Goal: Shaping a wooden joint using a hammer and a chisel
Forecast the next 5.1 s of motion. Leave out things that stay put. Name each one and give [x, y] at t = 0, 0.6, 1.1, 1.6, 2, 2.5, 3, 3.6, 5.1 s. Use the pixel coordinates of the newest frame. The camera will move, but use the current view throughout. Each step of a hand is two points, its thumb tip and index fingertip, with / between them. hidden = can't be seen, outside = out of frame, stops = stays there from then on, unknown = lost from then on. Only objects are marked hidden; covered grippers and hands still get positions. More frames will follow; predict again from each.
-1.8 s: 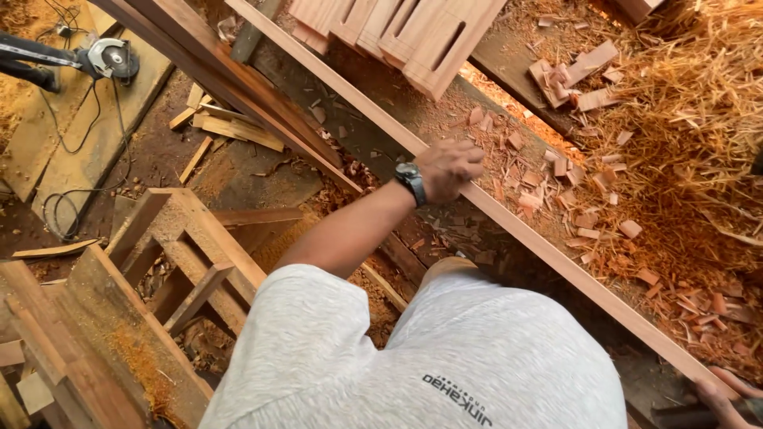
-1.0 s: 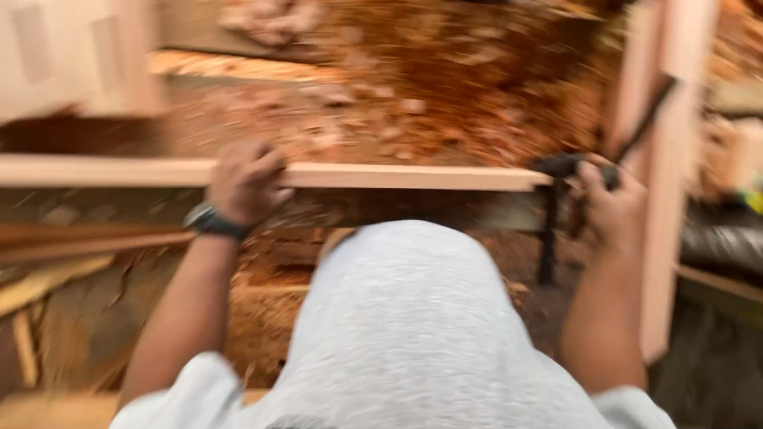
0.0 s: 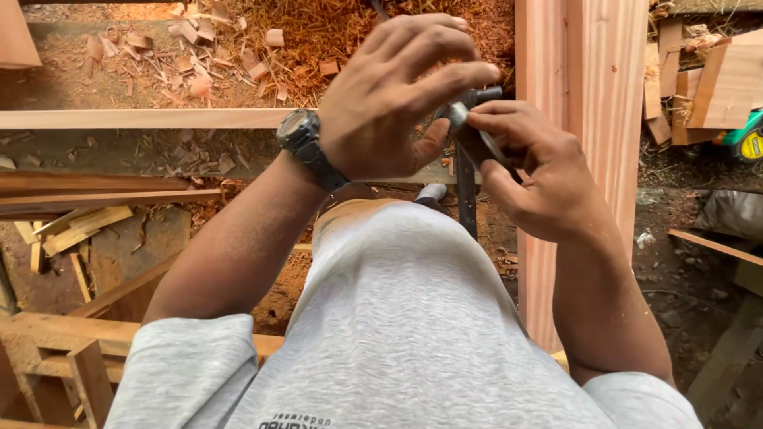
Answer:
long wooden plank with tenon end: [191, 119] [191, 119] [184, 137] [173, 126] [182, 134] [204, 125] [239, 137] [264, 122] [195, 124]
wide chisel with wooden handle: [475, 137] [533, 110] [479, 120] [464, 115] [469, 111] [534, 133] [559, 162] [553, 163] [506, 171]
left hand: [443, 117]/[493, 71] [357, 146]/[338, 79] [377, 149]/[336, 127] [363, 178]/[369, 97] [277, 170]/[320, 107] [257, 151]/[309, 116] [268, 162]/[306, 133] [350, 160]/[378, 129] [333, 152]/[370, 126]
right hand: [489, 165]/[469, 119] [509, 179]/[520, 123] [435, 158]/[449, 148] [429, 143]/[439, 143] [433, 136]/[443, 136] [496, 158]/[499, 163] [535, 197]/[537, 190] [538, 196]/[538, 195] [487, 214]/[518, 169]

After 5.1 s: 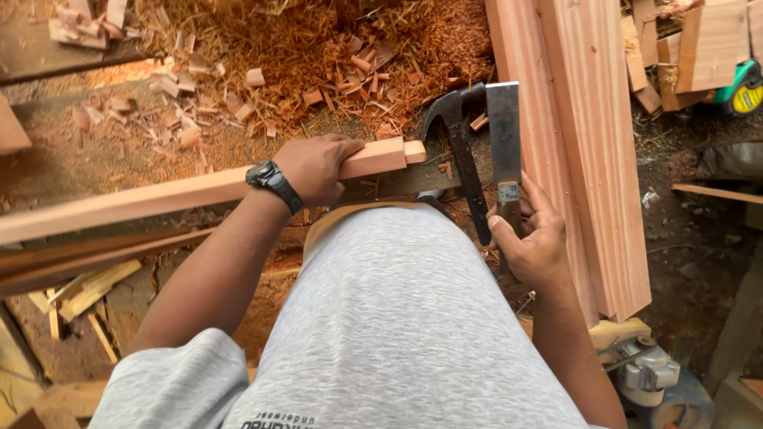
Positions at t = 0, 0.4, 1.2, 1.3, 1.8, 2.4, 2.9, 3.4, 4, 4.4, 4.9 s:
long wooden plank with tenon end: [197, 192] [176, 180] [197, 188] [201, 191] [231, 185] [232, 176] [233, 175] [233, 174] [230, 174] [219, 175] [189, 135]
wide chisel with wooden handle: [507, 173] [486, 172] [472, 202] [473, 223] [437, 253] [434, 243] [436, 243] [437, 236] [440, 245] [532, 152] [526, 112]
black claw hammer: [461, 153] [461, 153] [461, 153] [461, 153] [461, 153] [461, 153] [461, 153] [461, 153] [461, 153] [461, 153] [479, 135]
left hand: [332, 182]/[363, 149] [322, 172]/[346, 142] [337, 187]/[359, 148] [349, 191]/[360, 150] [333, 184]/[357, 141] [331, 182]/[356, 140] [333, 182]/[357, 140] [333, 180]/[357, 140] [334, 178]/[358, 139] [333, 198]/[358, 136] [292, 139]/[335, 90]
right hand: [496, 219]/[518, 169] [466, 223]/[501, 170] [456, 272]/[484, 223] [455, 288]/[483, 241] [438, 310]/[456, 278] [434, 302]/[453, 267] [437, 298]/[455, 268] [441, 291]/[458, 258] [446, 300]/[462, 266] [464, 205]/[499, 194] [472, 176]/[491, 164]

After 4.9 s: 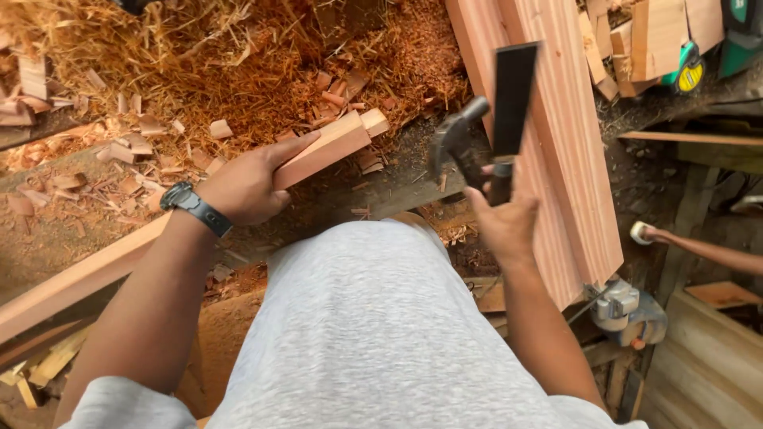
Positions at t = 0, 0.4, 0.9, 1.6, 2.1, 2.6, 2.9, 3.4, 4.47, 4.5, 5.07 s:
long wooden plank with tenon end: [173, 220] [196, 228] [241, 217] [224, 223] [229, 207] [234, 200] stops
wide chisel with wooden handle: [509, 129] [569, 73] [614, 80] [540, 160] [447, 228] stops
black claw hammer: [465, 153] [533, 108] [544, 123] stops
left hand: [283, 197]/[317, 136] [291, 185]/[312, 141] [300, 195]/[313, 146] [331, 188]/[338, 123] [330, 187]/[336, 128] stops
right hand: [466, 195]/[483, 182] [539, 142]/[562, 138] [587, 143]/[597, 138] [553, 236]/[562, 174] [467, 288]/[474, 247] [462, 293]/[468, 251] [461, 292]/[467, 250] [461, 292]/[467, 249] [459, 290]/[466, 248] [459, 289]/[465, 248] [465, 290]/[474, 249]

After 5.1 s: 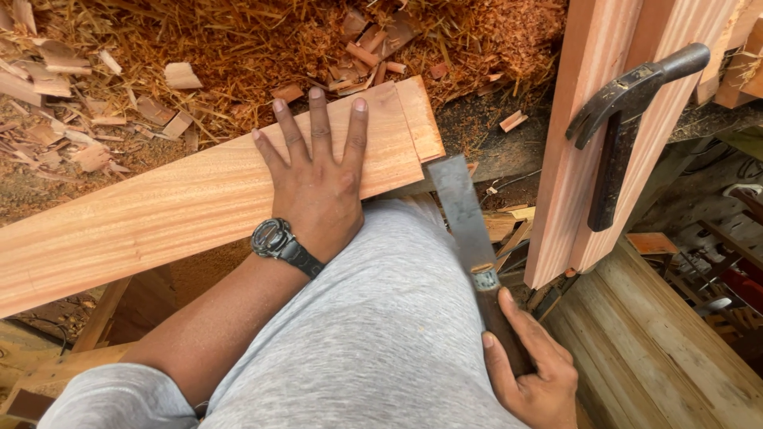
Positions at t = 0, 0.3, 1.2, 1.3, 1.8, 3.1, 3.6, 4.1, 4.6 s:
long wooden plank with tenon end: [215, 198] [216, 198] [218, 197] [221, 195] [220, 197] [198, 202] [201, 200] [199, 200] [190, 201]
wide chisel with wooden handle: [478, 262] [474, 262] [474, 259] [475, 258] [473, 255] [471, 256] [464, 237] [462, 221] [458, 225]
right hand: [489, 337]/[509, 297] [485, 335]/[501, 295] [487, 335]/[504, 293] [488, 334]/[503, 292] [484, 328]/[497, 286] [482, 326]/[496, 281] [476, 313]/[490, 267] [471, 295]/[485, 251] [468, 297]/[485, 251]

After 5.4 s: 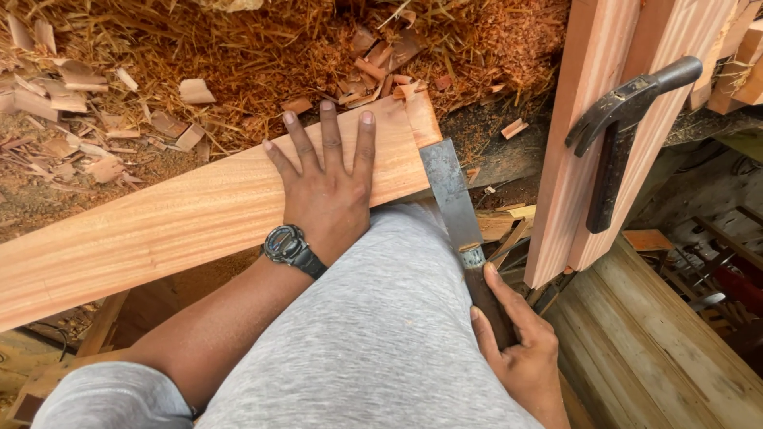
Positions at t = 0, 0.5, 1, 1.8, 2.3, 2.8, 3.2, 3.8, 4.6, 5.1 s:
wide chisel with wooden handle: [466, 241] [463, 230] [456, 199] [460, 220] [462, 216] [458, 192] [459, 221] [457, 215] [454, 199] [457, 203]
right hand: [476, 313]/[490, 271] [473, 301]/[487, 259] [465, 274]/[480, 229] [469, 291]/[485, 249] [468, 286]/[481, 243] [456, 258]/[471, 207] [466, 291]/[482, 247] [467, 289]/[481, 244] [462, 268]/[476, 224] [467, 275]/[481, 229]

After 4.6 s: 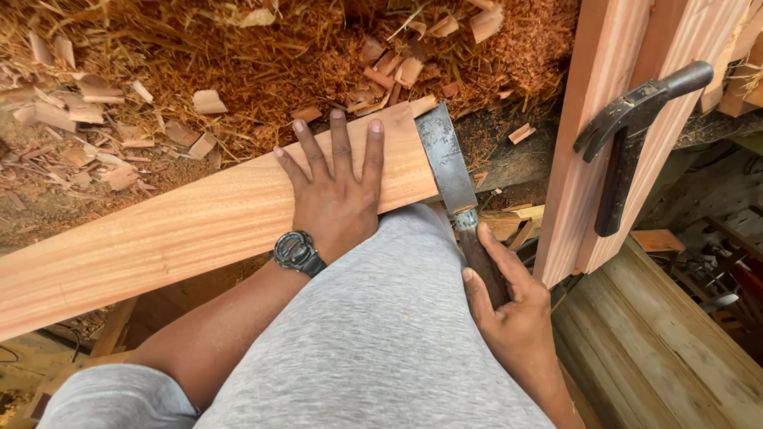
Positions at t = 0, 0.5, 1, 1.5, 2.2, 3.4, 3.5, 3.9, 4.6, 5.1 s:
long wooden plank with tenon end: [221, 220] [217, 221] [222, 219] [214, 220] [200, 256] [264, 246] [264, 249] [258, 252] [169, 260] [212, 319]
wide chisel with wooden handle: [460, 205] [464, 210] [460, 200] [467, 182] [518, 82] stops
left hand: [365, 179]/[375, 123] [363, 176]/[374, 123] [366, 177]/[374, 124] [364, 178]/[373, 124] [356, 206]/[391, 142] [344, 205]/[386, 146] [344, 206]/[386, 147] [345, 204]/[383, 145] outside/[40, 312] [32, 404]/[37, 333]
right hand: [468, 273]/[482, 228] [474, 279]/[487, 234] [468, 268]/[481, 222] [480, 264]/[501, 215] [499, 169]/[533, 132] [511, 180]/[520, 150] [511, 180]/[520, 150] [493, 176]/[478, 152] [437, 136]/[440, 144] [470, 248]/[456, 205]

